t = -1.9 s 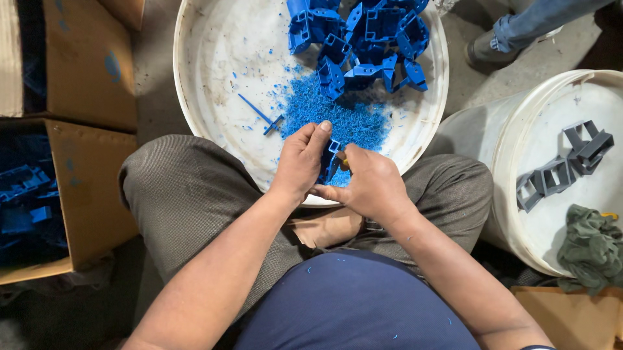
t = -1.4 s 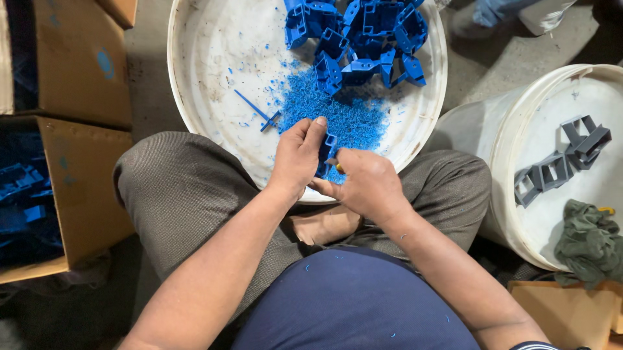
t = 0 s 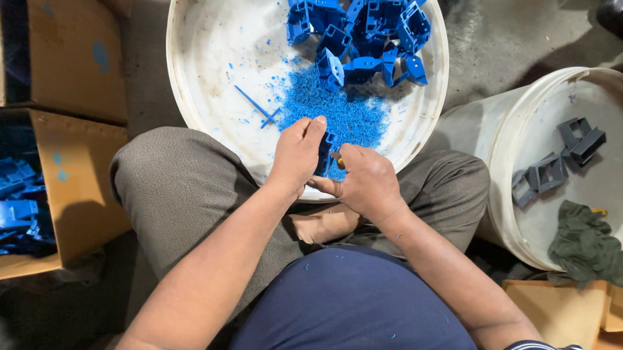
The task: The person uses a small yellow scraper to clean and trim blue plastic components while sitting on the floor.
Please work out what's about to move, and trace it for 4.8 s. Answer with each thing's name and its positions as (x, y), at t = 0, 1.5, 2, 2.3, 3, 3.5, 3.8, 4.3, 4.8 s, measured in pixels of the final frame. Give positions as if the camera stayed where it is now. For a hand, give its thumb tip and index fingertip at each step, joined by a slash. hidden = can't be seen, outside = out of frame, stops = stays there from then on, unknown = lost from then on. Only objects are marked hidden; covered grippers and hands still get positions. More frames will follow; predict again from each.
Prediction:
blue plastic component: (325, 155) (315, 155) (326, 156) (328, 133) (332, 129) (329, 141) (328, 140) (328, 136) (330, 134)
small yellow scraper: (340, 161) (345, 154) (367, 138) (357, 147) (350, 148) (358, 154) stops
left hand: (321, 120)/(319, 144) (299, 112)/(316, 129) (332, 124)/(326, 138) (316, 103)/(316, 117) (331, 120)/(323, 122) (321, 106)/(318, 125) (329, 109)/(319, 124) (333, 111)/(319, 127) (343, 114)/(322, 131)
right hand: (308, 183)/(341, 163) (321, 170)/(330, 136) (348, 147)/(352, 137) (334, 169)/(353, 150) (331, 155)/(354, 161) (332, 163)/(350, 151) stops

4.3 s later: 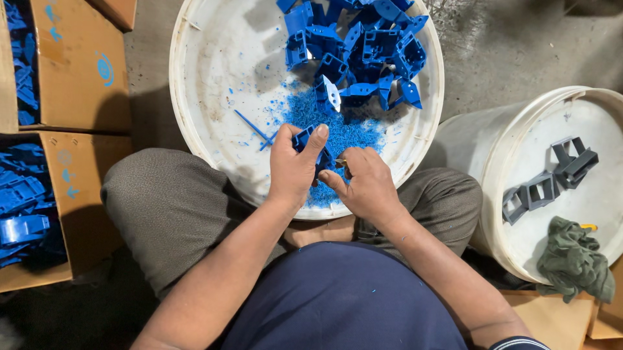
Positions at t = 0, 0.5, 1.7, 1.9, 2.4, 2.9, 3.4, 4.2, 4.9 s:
blue plastic component: (316, 153) (318, 149) (323, 166) (325, 164) (321, 166) (312, 172) (315, 174) (324, 170) (328, 173)
left hand: (321, 128)/(307, 142) (331, 131)/(311, 145) (335, 140)/(321, 147) (334, 142)/(321, 149) (321, 145)/(312, 137) (313, 143)/(314, 144) (315, 143)/(314, 148) (324, 132)/(324, 136) (335, 142)/(330, 142)
right hand: (319, 178)/(343, 168) (320, 179)/(340, 166) (314, 192)/(349, 178) (313, 195)/(345, 180) (331, 176)/(336, 170) (340, 165)/(326, 164) (343, 170)/(334, 164) (321, 200)/(341, 166) (315, 198)/(343, 174)

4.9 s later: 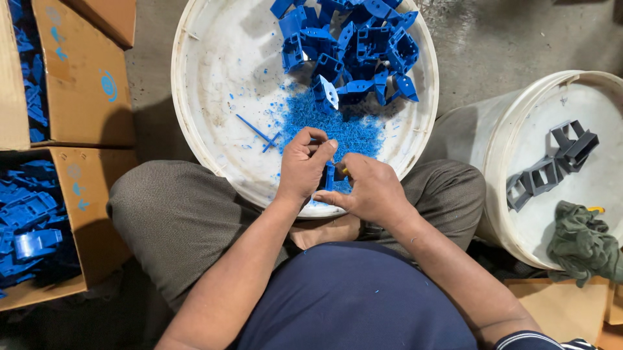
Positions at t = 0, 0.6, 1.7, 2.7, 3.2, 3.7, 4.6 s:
small yellow scraper: (344, 170) hidden (332, 179) (338, 176) (341, 174) (342, 179) (341, 182)
left hand: (334, 144)/(329, 145) (340, 145)/(332, 145) (326, 141)/(318, 144) (317, 133)/(311, 135) (328, 136)/(319, 135) stops
right hand: (318, 200)/(344, 175) (322, 198)/(347, 181) (311, 198)/(341, 190) (313, 191)/(329, 140) (315, 194)/(342, 178) (314, 195)/(344, 183) (314, 195)/(348, 189)

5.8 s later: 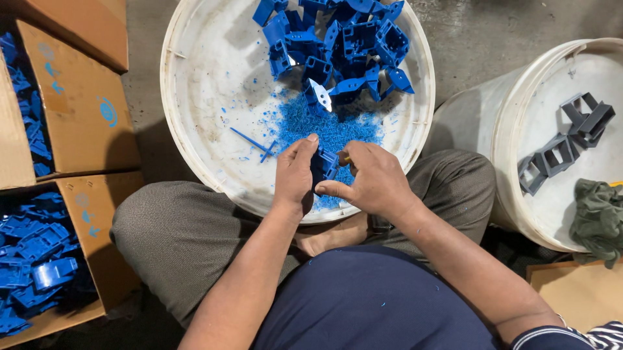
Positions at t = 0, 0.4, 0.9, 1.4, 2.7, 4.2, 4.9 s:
blue plastic component: (325, 164) (326, 166) (324, 168) (324, 170) (325, 149) (316, 175) (317, 175)
small yellow scraper: (347, 158) (346, 160) (344, 164) (343, 169) (342, 162) (334, 174) (334, 174)
left hand: (312, 137)/(316, 153) (316, 136)/(319, 155) (317, 137)/(319, 158) (318, 138)/(317, 161) (321, 150)/(317, 153) (314, 139)/(315, 155) (318, 139)/(317, 157)
right hand: (318, 192)/(345, 162) (318, 197)/(345, 160) (316, 200)/(346, 165) (313, 199)/(344, 170) (322, 172)/(347, 173) (326, 180)/(328, 173) (326, 183)/(329, 176)

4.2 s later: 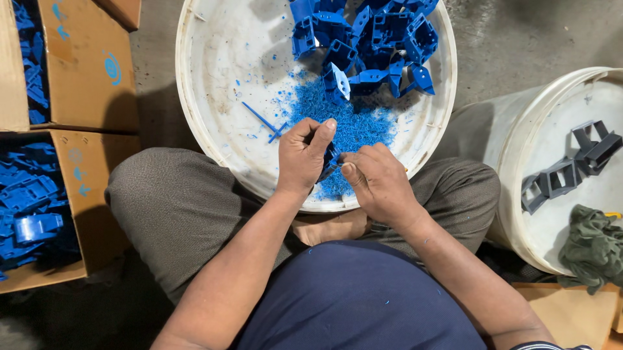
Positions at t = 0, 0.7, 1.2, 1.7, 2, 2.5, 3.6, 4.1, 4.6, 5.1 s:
blue plastic component: (328, 161) (329, 162) (330, 163) (332, 165) (340, 159) (359, 147) (328, 150) (326, 147) (354, 164) (357, 153)
small yellow scraper: (349, 162) (348, 163) (348, 163) (350, 166) hidden hidden (348, 146) (345, 153) (374, 164) (378, 154)
left hand: (332, 124)/(329, 141) (335, 125)/(331, 144) (337, 126)/(331, 145) (340, 130)/(331, 148) (335, 126)/(332, 143) (361, 122)/(352, 131) (336, 116)/(328, 130) (336, 112)/(328, 128) (361, 124)/(353, 131) (369, 120)/(360, 134)
right hand: (340, 167)/(341, 161) (339, 170)/(342, 164) (341, 171)/(343, 166) (340, 170)/(343, 165) (365, 155)/(359, 145) (367, 128)/(383, 109) (321, 182)/(348, 147) (317, 175)/(350, 158) (341, 178)/(367, 168) (357, 152)/(375, 154)

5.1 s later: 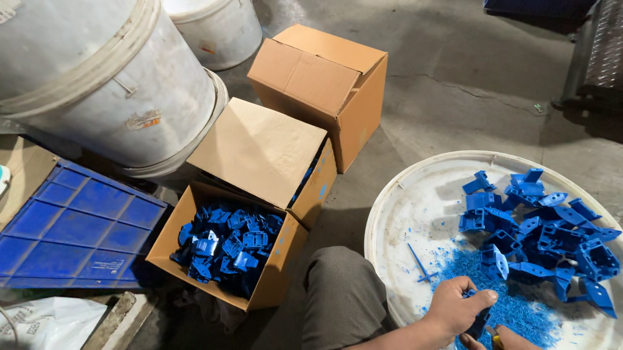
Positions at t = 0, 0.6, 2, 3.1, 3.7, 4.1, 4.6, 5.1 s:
blue plastic component: (477, 319) (456, 322) (450, 306) (456, 293) (453, 302) (453, 302) (452, 304) (458, 299)
small yellow scraper: (495, 339) hidden (468, 324) (473, 322) (473, 315) (472, 315) (463, 328) (480, 301)
left hand: (496, 293)/(483, 303) (471, 292)/(460, 296) (461, 277)/(448, 290) (446, 261)/(446, 278) (449, 265)/(444, 282) (450, 266)/(445, 284) (454, 270)/(446, 285) (459, 270)/(454, 283)
right hand: (471, 325)/(492, 337) (447, 341)/outside (437, 325)/(470, 333) (450, 311)/(467, 328) (445, 318)/(471, 320) (444, 319)/(473, 324) (439, 323)/(467, 344) (484, 300)/(488, 307)

